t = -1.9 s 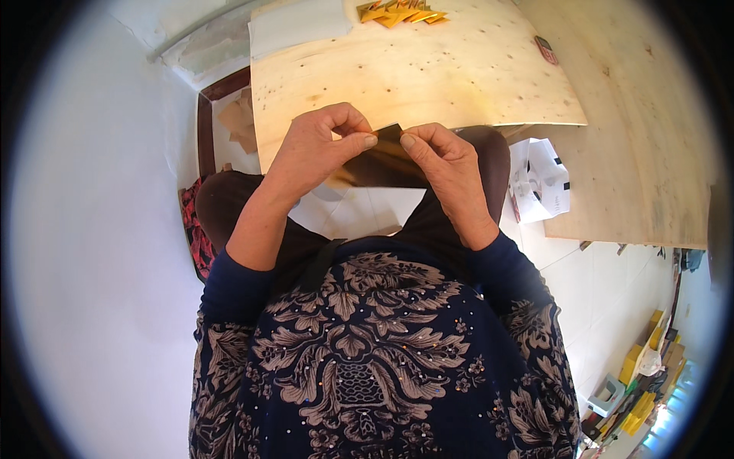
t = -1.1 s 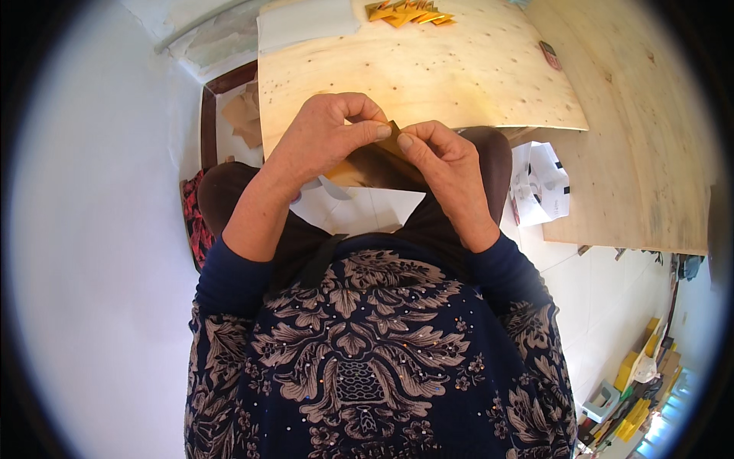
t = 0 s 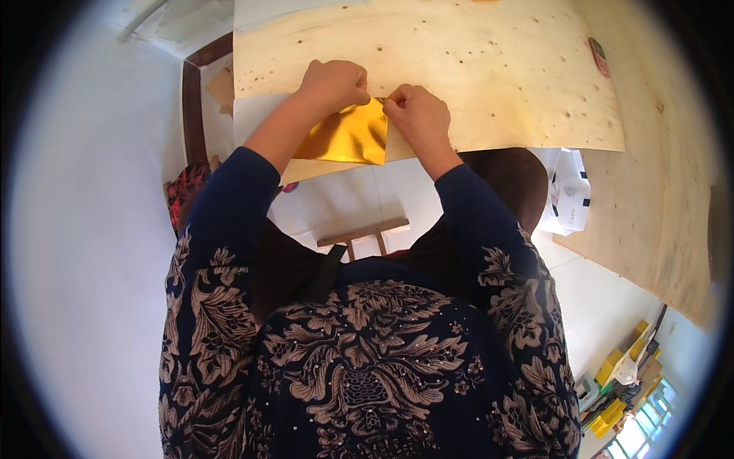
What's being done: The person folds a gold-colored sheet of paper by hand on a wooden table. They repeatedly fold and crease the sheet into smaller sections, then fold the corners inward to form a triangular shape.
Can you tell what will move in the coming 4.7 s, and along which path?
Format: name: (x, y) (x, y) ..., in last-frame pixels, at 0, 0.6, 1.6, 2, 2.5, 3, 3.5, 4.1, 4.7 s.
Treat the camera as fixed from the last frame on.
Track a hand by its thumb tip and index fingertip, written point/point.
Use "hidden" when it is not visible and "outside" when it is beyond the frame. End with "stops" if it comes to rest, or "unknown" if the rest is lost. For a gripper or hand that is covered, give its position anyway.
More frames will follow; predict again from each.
gold foil paper sheet: (342, 133) (317, 131) (308, 128) (310, 127) (317, 127) (316, 128) stops
left hand: (361, 97)/(352, 94) (372, 164)/(373, 154) (329, 110)/(320, 115) (329, 110)/(317, 118) (328, 112)/(314, 118) (330, 116)/(316, 119) (324, 120)/(313, 124) (323, 118)/(312, 123) (326, 113)/(311, 118)
right hand: (388, 104)/(394, 107) (391, 119)/(401, 117) (383, 112)/(394, 114) (382, 115)/(396, 113) (390, 113)/(392, 112) (384, 133)/(378, 115) (387, 149)/(373, 121) (384, 147)/(374, 119) (383, 143)/(374, 116)

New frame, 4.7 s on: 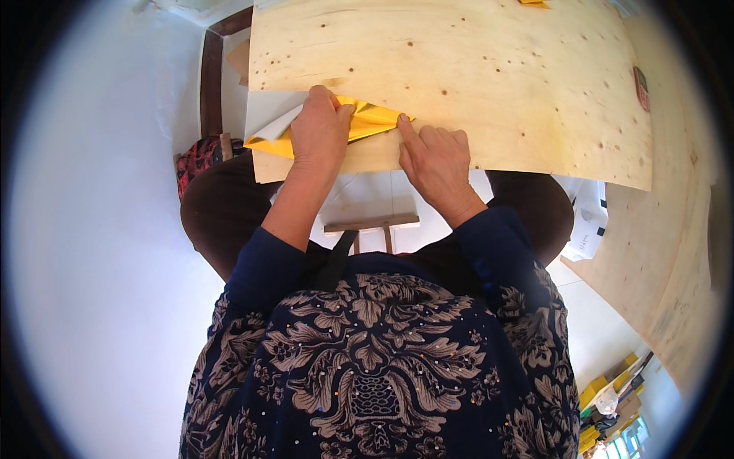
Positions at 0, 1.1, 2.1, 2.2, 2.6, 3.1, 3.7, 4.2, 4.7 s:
gold foil paper sheet: (330, 122) (322, 121) (325, 124) (324, 125) (328, 128) (338, 160) (348, 167) (336, 102) (295, 96)
left hand: (348, 106)/(332, 109) (388, 154)/(356, 107) (335, 198)/(311, 161) (314, 191)/(294, 158) (273, 102)/(279, 108) (322, 151)/(310, 126) (348, 142)/(332, 125) (313, 107)/(319, 99) (284, 108)/(287, 95)
right hand: (406, 146)/(400, 117) (363, 148)/(353, 116) (358, 142)/(359, 116) (358, 139)/(359, 116) (359, 113)/(364, 93) (360, 136)/(358, 117) (361, 132)/(369, 111) (364, 169)/(409, 105) (344, 146)/(358, 114)

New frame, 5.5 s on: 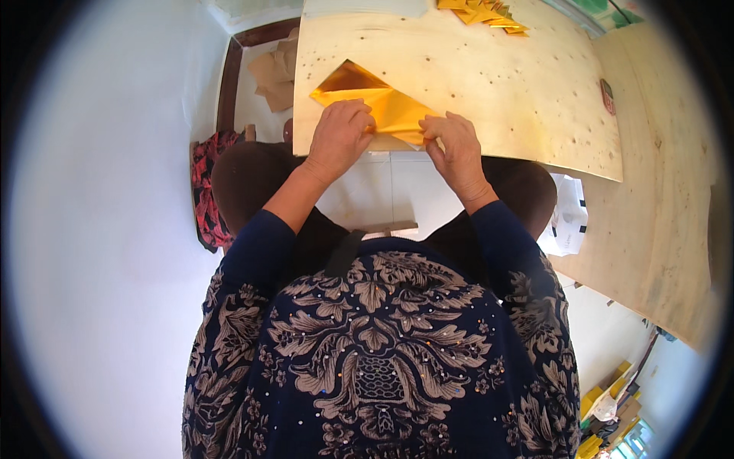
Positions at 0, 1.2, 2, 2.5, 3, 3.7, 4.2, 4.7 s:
gold foil paper sheet: (381, 108) (445, 100) (459, 200) (452, 201) (465, 221) (479, 192) (410, 55) (379, 95)
left hand: (367, 137)/(372, 117) (404, 118)/(397, 103) (482, 174)/(466, 163) (464, 153)/(452, 144) (490, 191)/(474, 179) (428, 187)/(416, 170) (370, 66)/(373, 61) (367, 137)/(376, 108)
right hand: (428, 140)/(428, 133) (469, 86)/(470, 84) (485, 196)/(493, 184) (505, 211)/(506, 196) (492, 205)/(502, 178) (535, 166)/(534, 157) (464, 127)/(465, 120) (425, 129)/(426, 122)

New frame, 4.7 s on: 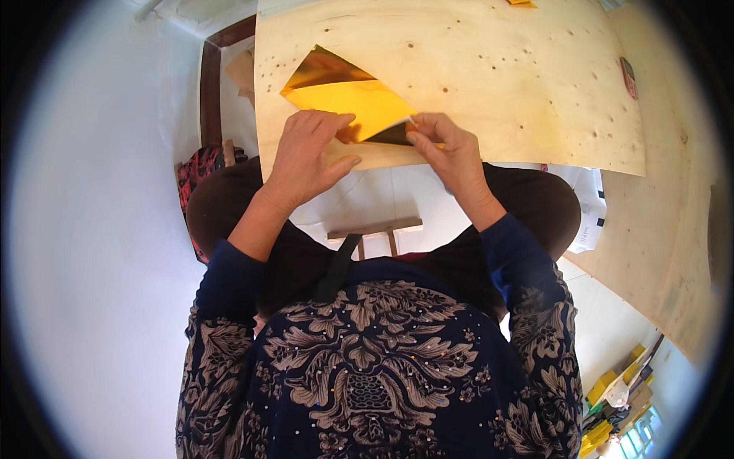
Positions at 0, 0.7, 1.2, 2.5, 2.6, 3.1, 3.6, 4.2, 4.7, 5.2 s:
gold foil paper sheet: (350, 101) (351, 99) (368, 106) (367, 104) (367, 104) (364, 104) (363, 105) (358, 100) (349, 95) (347, 94)
left hand: (343, 154)/(348, 119) (389, 115)/(381, 100) (387, 103)/(378, 110) (388, 101)/(376, 108) (388, 103)/(378, 110) (391, 101)/(376, 105) (394, 99)/(374, 104) (393, 97)/(374, 99) (364, 111)/(354, 106) (388, 154)/(382, 120)
right hand: (411, 137)/(412, 126) (403, 118)/(412, 108) (463, 157)/(467, 140) (439, 177)/(435, 142) (439, 179)/(435, 143) (440, 181)/(435, 144) (441, 178)/(436, 142) (427, 140)/(424, 122) (396, 104)/(399, 100) (397, 101)/(401, 96)

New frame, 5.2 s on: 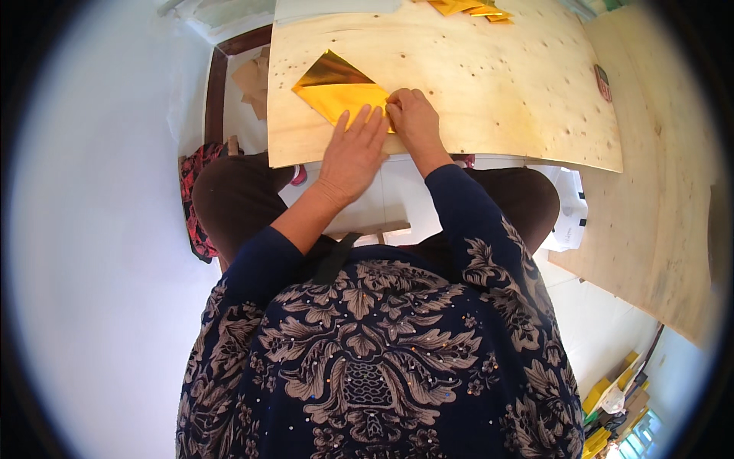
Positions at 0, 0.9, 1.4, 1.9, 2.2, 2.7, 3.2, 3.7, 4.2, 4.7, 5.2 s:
gold foil paper sheet: (346, 96) (347, 98) (358, 101) (351, 99) (349, 99) (349, 105) (358, 122) (365, 124) (380, 69) (365, 116) (362, 115)
right hand: (389, 105)/(392, 100) (387, 106)/(391, 102) (336, 145)/(349, 115) (377, 139)/(387, 113) (371, 130)/(377, 107) (375, 134)/(379, 113) (382, 136)/(380, 120) (389, 121)/(401, 93) (405, 79)/(407, 76) (389, 136)/(389, 130) (356, 140)/(373, 111)

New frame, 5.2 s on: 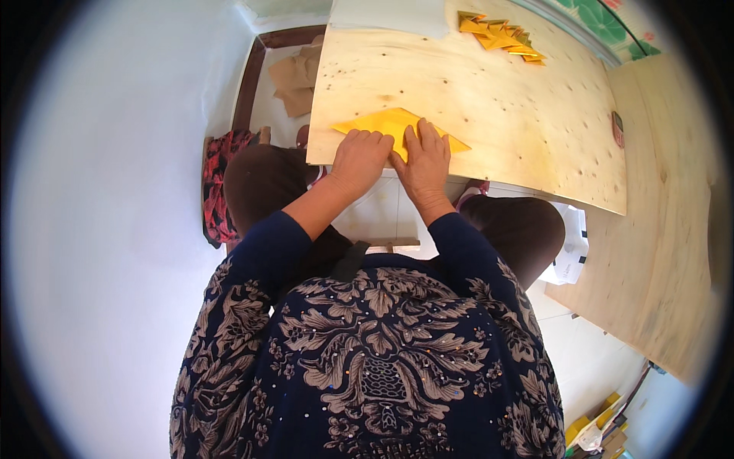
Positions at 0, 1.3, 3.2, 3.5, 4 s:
left hand: (384, 157)/(383, 147) (411, 147)/(411, 117) (409, 151)/(405, 115) unknown
right hand: (390, 152)/(410, 128) (406, 137)/(419, 116) (437, 235)/(444, 227) (438, 235)/(443, 227) (434, 228)/(439, 217)

